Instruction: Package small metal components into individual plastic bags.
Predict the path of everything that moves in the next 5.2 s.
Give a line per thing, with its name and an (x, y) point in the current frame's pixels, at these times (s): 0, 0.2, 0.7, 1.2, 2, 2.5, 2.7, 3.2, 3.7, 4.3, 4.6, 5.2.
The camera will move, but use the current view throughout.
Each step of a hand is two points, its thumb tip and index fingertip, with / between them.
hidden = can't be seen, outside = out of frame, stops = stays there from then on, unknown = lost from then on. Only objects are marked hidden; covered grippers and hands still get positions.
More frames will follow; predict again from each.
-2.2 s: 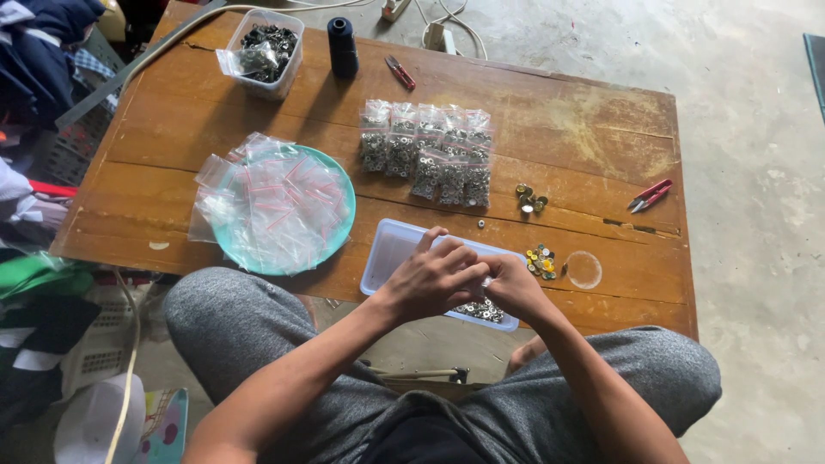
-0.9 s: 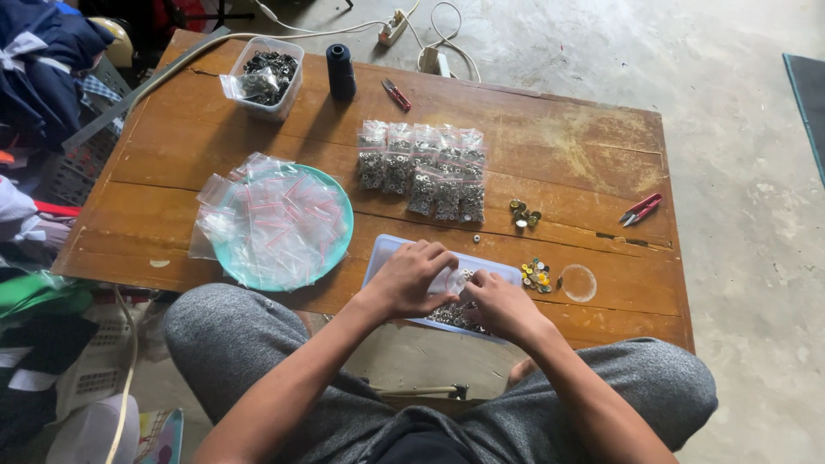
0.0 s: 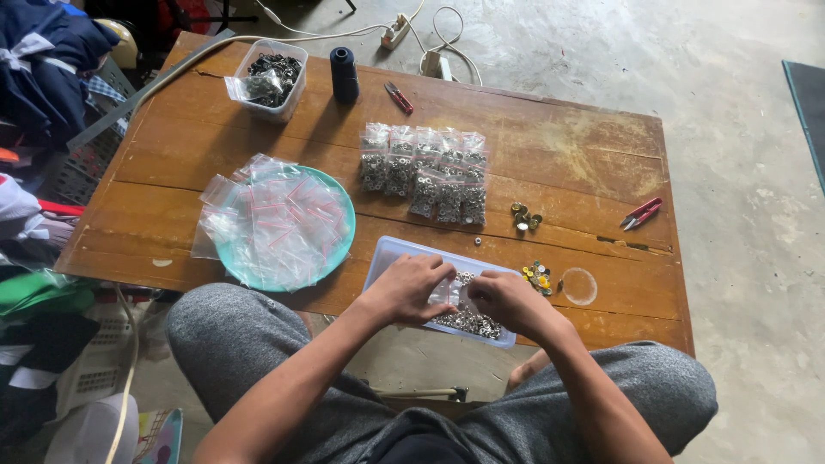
small clear zip bag: (446, 293) (451, 292) (453, 295) (454, 292) (450, 290) (450, 291) (451, 293) (452, 288) (454, 281) (426, 232) (426, 236) (433, 240)
left hand: (452, 309)/(450, 277) (457, 311)/(453, 281) (467, 309)/(458, 280) (468, 307)/(457, 278) (463, 304)/(453, 273) (463, 305)/(454, 276) (462, 308)/(454, 277) (455, 304)/(452, 275) (460, 294)/(457, 270) (443, 235)/(431, 221) (443, 237)/(432, 227) (450, 247)/(438, 230)
right hand: (479, 303)/(473, 298) (479, 294)/(467, 286) (472, 289)/(463, 279) (473, 287)/(466, 275) (479, 299)/(468, 294) (475, 325)/(470, 312) (466, 320)/(470, 320) (478, 291)/(471, 278) (476, 275)/(467, 265) (440, 304)/(409, 304) (473, 306)/(466, 314) (469, 324)/(462, 312)

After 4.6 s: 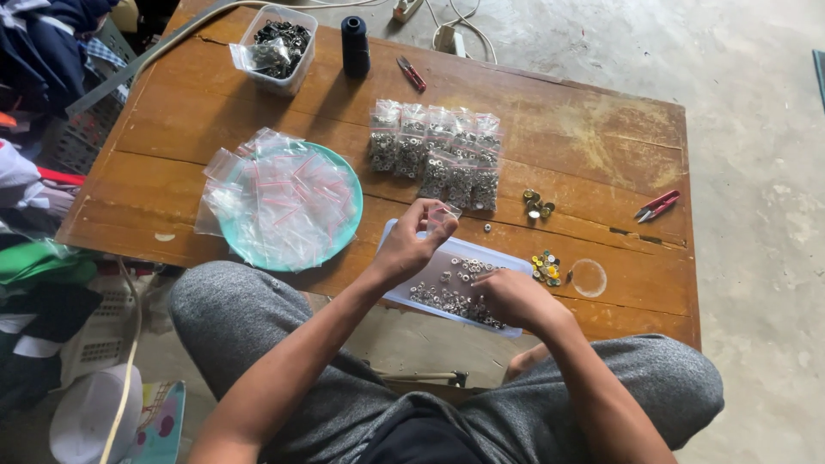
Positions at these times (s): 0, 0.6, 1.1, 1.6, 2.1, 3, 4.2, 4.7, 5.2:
small clear zip bag: (440, 220) (446, 225) (452, 245) (467, 269) (466, 269) (468, 272) (460, 277) stops
left hand: (458, 222)/(446, 211) (465, 234)/(452, 215) (466, 256)/(460, 226) (474, 284)/(474, 253) (476, 285)/(473, 252) (477, 288)/(474, 254) (465, 296)/(466, 262) stops
right hand: (483, 294)/(475, 302) (477, 311)/(470, 299) (492, 280)/(484, 274) (496, 262)/(487, 250) (499, 260)/(486, 250) (493, 265)/(483, 252) (485, 310)/(478, 307) (501, 286)/(488, 278) (501, 272)/(499, 259)

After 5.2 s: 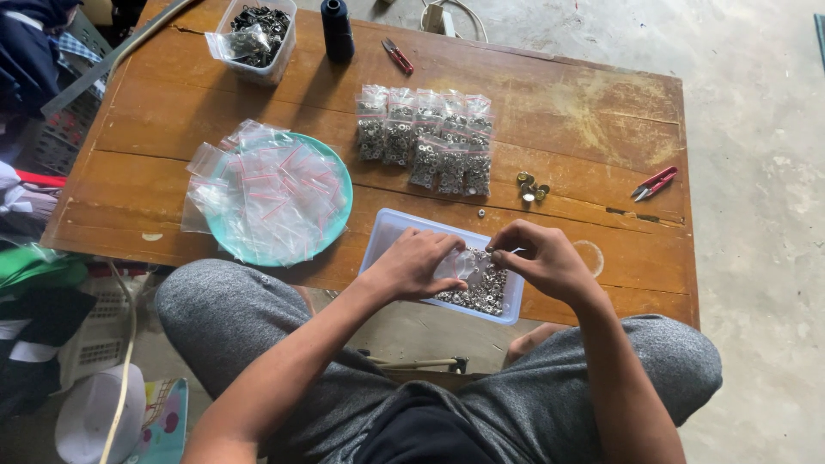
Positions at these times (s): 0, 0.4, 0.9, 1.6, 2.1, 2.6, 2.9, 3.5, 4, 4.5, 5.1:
small clear zip bag: (456, 266) (460, 266) (460, 262) (460, 261) (459, 257) (456, 252) (450, 251) (444, 246) (438, 236) (450, 249) (455, 254)
left hand: (461, 285)/(461, 251) (472, 287)/(469, 252) (479, 282)/(472, 248) (476, 284)/(471, 249) (474, 275)/(468, 245) (472, 268)/(466, 239) (472, 267)/(467, 238) (464, 258)/(455, 232) (455, 243)/(439, 222) (468, 265)/(456, 235) (475, 273)/(463, 243)
right hand: (495, 258)/(492, 245) (481, 261)/(477, 235) (481, 259)/(477, 238) (486, 260)/(479, 243) (494, 242)/(489, 233) (474, 274)/(480, 275) (472, 302)/(471, 285) (480, 264)/(470, 265) (483, 257)/(469, 249) (485, 243)/(480, 241) (478, 243)/(466, 234)

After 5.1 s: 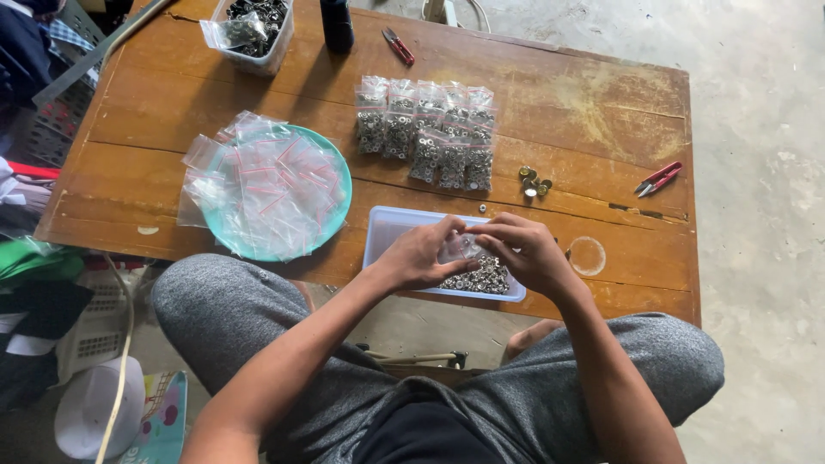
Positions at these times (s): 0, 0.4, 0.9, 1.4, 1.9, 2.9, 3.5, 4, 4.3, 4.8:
small clear zip bag: (456, 247) (440, 230) (417, 206) (437, 224) (428, 229) (425, 228) (428, 231) (435, 239) (439, 245) (450, 255)
left hand: (476, 267)/(464, 236) (467, 240)/(457, 215) (435, 214)/(424, 191) (460, 240)/(444, 210) (443, 243)/(431, 219) (443, 240)/(427, 218) (444, 244)/(429, 221) (445, 252)/(431, 225) (450, 263)/(432, 235) (461, 276)/(445, 250)
right hand: (480, 237)/(468, 227) (461, 262)/(458, 256) (374, 261)/(371, 264) (473, 280)/(464, 285) (483, 268)/(470, 263) (427, 295)/(445, 302) (468, 284)/(469, 263) (472, 275)/(464, 273) (477, 266)/(466, 266) (474, 257)/(463, 244)

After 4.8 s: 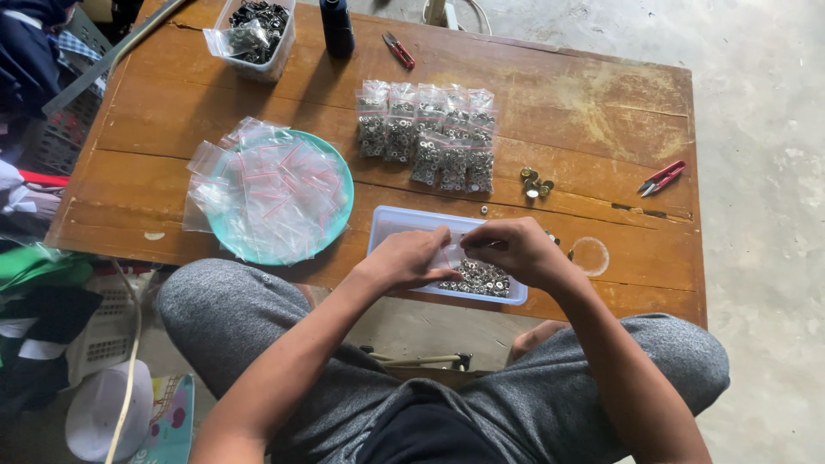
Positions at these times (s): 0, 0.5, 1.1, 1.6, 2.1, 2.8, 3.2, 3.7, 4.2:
small clear zip bag: (447, 254) (450, 252) (434, 221) (436, 226) (445, 242) (450, 248) (441, 239) (443, 242) (454, 251)
left hand: (459, 275)/(443, 249) (460, 271)/(445, 244) (449, 234)/(435, 211) (447, 245)/(434, 215) (447, 257)/(440, 230) (453, 267)/(447, 242) (454, 250)/(445, 237) (461, 258)/(440, 239) (457, 266)/(447, 246)
right hand: (471, 256)/(460, 243) (474, 247)/(466, 242) (461, 269)/(445, 256) (453, 280)/(448, 269) (485, 264)/(474, 270) (479, 239)/(466, 229) (469, 286)/(466, 263) (482, 265)/(477, 271) (487, 256)/(475, 248)

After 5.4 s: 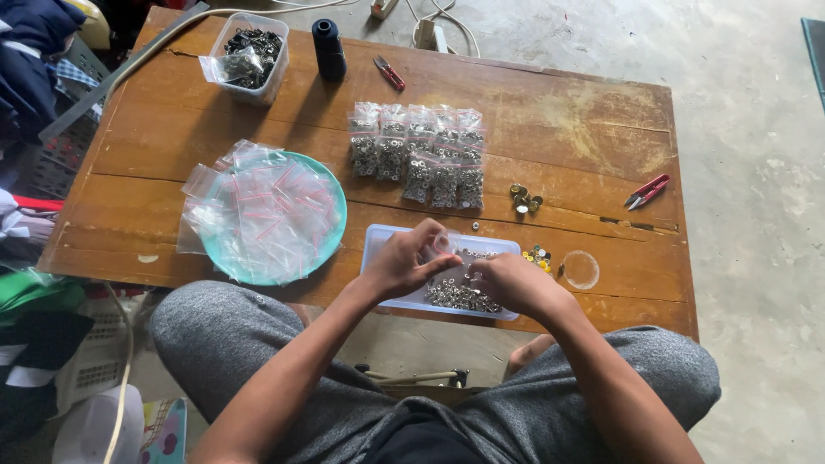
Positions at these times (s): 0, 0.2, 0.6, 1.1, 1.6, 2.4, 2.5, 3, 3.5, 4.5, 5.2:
small clear zip bag: (437, 247) (441, 254) (445, 258) (448, 263) (447, 266) (451, 272) (449, 270) (450, 269) (447, 260) (449, 265) (451, 270)
left hand: (457, 260)/(442, 241) (457, 269)/(442, 248) (456, 274)/(443, 255) (449, 280)/(443, 254) (446, 282)/(441, 257) (452, 290)/(449, 266) (452, 288)/(448, 265) (457, 282)/(451, 271) (458, 266)/(448, 258) (447, 275)/(438, 264) (450, 285)/(443, 269)
right hand: (483, 286)/(471, 276) (473, 289)/(472, 273) (468, 304)/(463, 290) (477, 288)/(472, 286) (476, 280)/(467, 280) (470, 274)/(458, 268) (471, 275)/(460, 267) (466, 269)/(458, 264) (475, 251)/(469, 248) (471, 272)/(464, 271) (467, 270)/(455, 259)

